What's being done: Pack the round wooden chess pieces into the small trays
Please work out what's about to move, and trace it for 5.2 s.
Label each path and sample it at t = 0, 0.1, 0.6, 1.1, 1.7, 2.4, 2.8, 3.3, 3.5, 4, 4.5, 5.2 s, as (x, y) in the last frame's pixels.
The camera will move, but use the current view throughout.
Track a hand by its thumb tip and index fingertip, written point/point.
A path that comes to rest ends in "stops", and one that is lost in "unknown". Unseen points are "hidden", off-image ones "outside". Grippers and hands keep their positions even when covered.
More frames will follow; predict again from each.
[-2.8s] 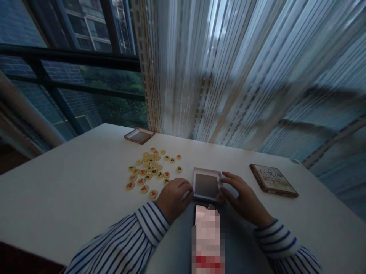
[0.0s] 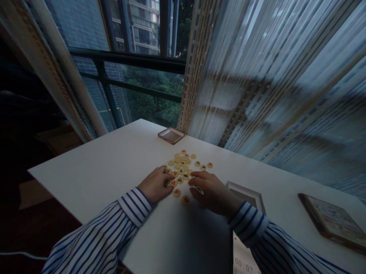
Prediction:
round wooden chess piece with red character: (173, 183) (173, 183) (183, 179) (208, 194) (241, 202) (262, 207) (257, 216) (254, 219) (255, 218) (257, 220) (257, 221) (259, 219)
left hand: (173, 186)/(176, 179) (174, 186)/(176, 180) (183, 183)/(182, 174) (213, 205)/(209, 192) (241, 208)/(240, 199) (263, 213)/(265, 204) (255, 222)/(256, 214) (254, 224)/(255, 216) (253, 225)/(254, 217) (249, 224)/(255, 215) (252, 225)/(258, 217) (249, 222)/(251, 215)
right hand: (193, 189)/(188, 186) (193, 189)/(188, 185) (195, 186)/(189, 181) (217, 202)/(209, 193) (248, 214)/(243, 200) (268, 218)/(266, 205) (264, 225)/(259, 213) (262, 227)/(257, 215) (262, 227)/(256, 214) (263, 227)/(260, 216) (260, 231)/(260, 216) (261, 223)/(259, 215)

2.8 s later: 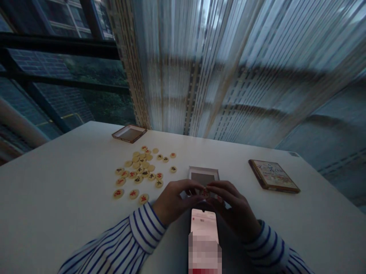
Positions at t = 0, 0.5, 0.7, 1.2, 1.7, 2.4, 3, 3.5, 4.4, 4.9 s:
round wooden chess piece with red character: (205, 193) (203, 195) (203, 194) (205, 195) (207, 196) (213, 192) (211, 195) (210, 197) stops
left hand: (203, 198)/(205, 190) (203, 200)/(204, 193) (202, 201)/(203, 193) (200, 201)/(204, 191) (201, 202)/(206, 193) (200, 199)/(202, 192) (203, 204)/(209, 193) (204, 207)/(210, 196) stops
right hand: (209, 198)/(205, 189) (208, 200)/(204, 191) (209, 201)/(203, 191) (209, 201)/(206, 192) (208, 204)/(207, 191) (214, 196)/(212, 190) (211, 199)/(210, 194) (211, 199)/(210, 195) (223, 195)/(217, 190) (223, 198)/(217, 195)

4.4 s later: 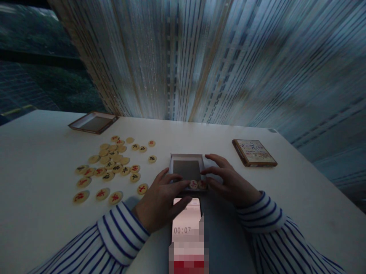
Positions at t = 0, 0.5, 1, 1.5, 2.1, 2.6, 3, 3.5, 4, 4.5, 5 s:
left hand: (187, 197)/(193, 183) (187, 197)/(193, 184) (185, 193)/(189, 182) (175, 187)/(176, 169) (175, 182)/(175, 165) (169, 175)/(171, 172) (151, 187)/(155, 187) (97, 192)/(106, 193) (68, 184)/(79, 188) (90, 177)/(94, 169) (98, 173)/(101, 167)
right hand: (207, 180)/(200, 175) (207, 182)/(200, 180) (209, 179)/(201, 170) (208, 190)/(199, 167) (204, 179)/(202, 162) (204, 174)/(202, 162) (198, 174)/(194, 163) (170, 178)/(165, 168) (132, 183)/(128, 175) (122, 181)/(118, 175) (128, 179)/(122, 173)

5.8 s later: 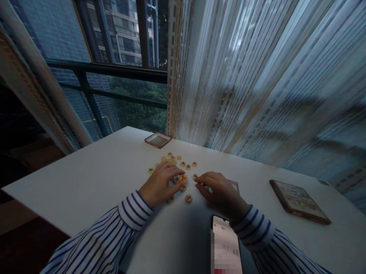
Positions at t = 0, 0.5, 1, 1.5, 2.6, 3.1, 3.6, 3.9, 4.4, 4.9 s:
round wooden chess piece with red character: (183, 178) (206, 190) (221, 195) (229, 199) (224, 199) stops
left hand: (182, 182)/(185, 175) (205, 195)/(210, 187) (219, 200)/(221, 192) (226, 203)/(228, 197) (213, 201)/(214, 202) (213, 201)/(214, 202) (212, 202)/(214, 202) (213, 202)/(214, 202) (213, 202)/(214, 203) (211, 203)/(214, 198)
right hand: (198, 185)/(194, 183) (212, 197)/(208, 191) (224, 203)/(221, 195) (232, 206)/(228, 195) (225, 203)/(222, 199) (223, 203)/(219, 201) (225, 203)/(219, 202) (227, 203)/(220, 204) (229, 202)/(224, 198) (246, 200)/(241, 194)

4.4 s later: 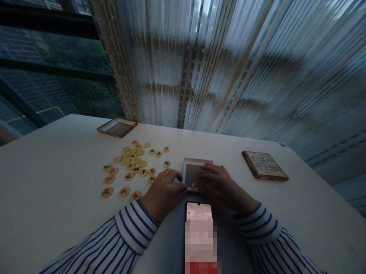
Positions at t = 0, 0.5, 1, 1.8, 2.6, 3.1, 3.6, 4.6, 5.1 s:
round wooden chess piece with red character and blank back: (143, 163) (143, 163) (143, 163) (143, 163) (143, 163) (143, 163) (143, 163) (142, 163) (142, 154)
left hand: (185, 189)/(187, 189) (183, 190)/(186, 184) (181, 189)/(185, 181) (181, 187)/(182, 179) (131, 161)/(134, 158) (103, 160)/(111, 156) (105, 169)/(112, 163) (108, 165)/(115, 162) (108, 162)/(114, 161)
right hand: (203, 184)/(198, 181) (219, 178)/(215, 173) (217, 180)/(210, 174) (219, 176)/(214, 173) (192, 181)/(187, 178) (167, 178)/(163, 172) (155, 168)/(155, 165) (142, 165)/(141, 163) (141, 150)/(133, 152)

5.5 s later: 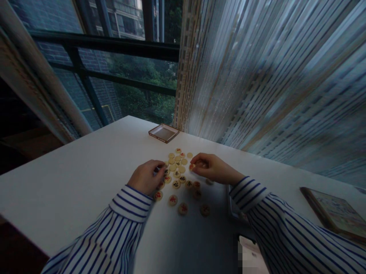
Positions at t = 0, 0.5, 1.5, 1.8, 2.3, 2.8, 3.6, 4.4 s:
round wooden chess piece with red character and blank back: (192, 167) (192, 173) stops
round wooden chess piece with red character and blank back: (182, 170) (182, 170) (182, 170) (182, 170) (182, 170) (182, 170) (181, 169) (185, 159)
left hand: (164, 167)/(166, 166) (162, 166)/(163, 164) (162, 164)/(162, 161) (164, 157)/(165, 152) (163, 162)/(165, 162) (160, 161)/(162, 158) (157, 159)/(160, 157) (158, 159)/(160, 156)
right hand: (192, 169)/(190, 167) (192, 174)/(192, 173) (207, 162)/(206, 164) (216, 157)/(211, 157) (210, 166)/(206, 165) (200, 167)/(195, 166) (182, 171)/(181, 170) (186, 156)/(178, 158)

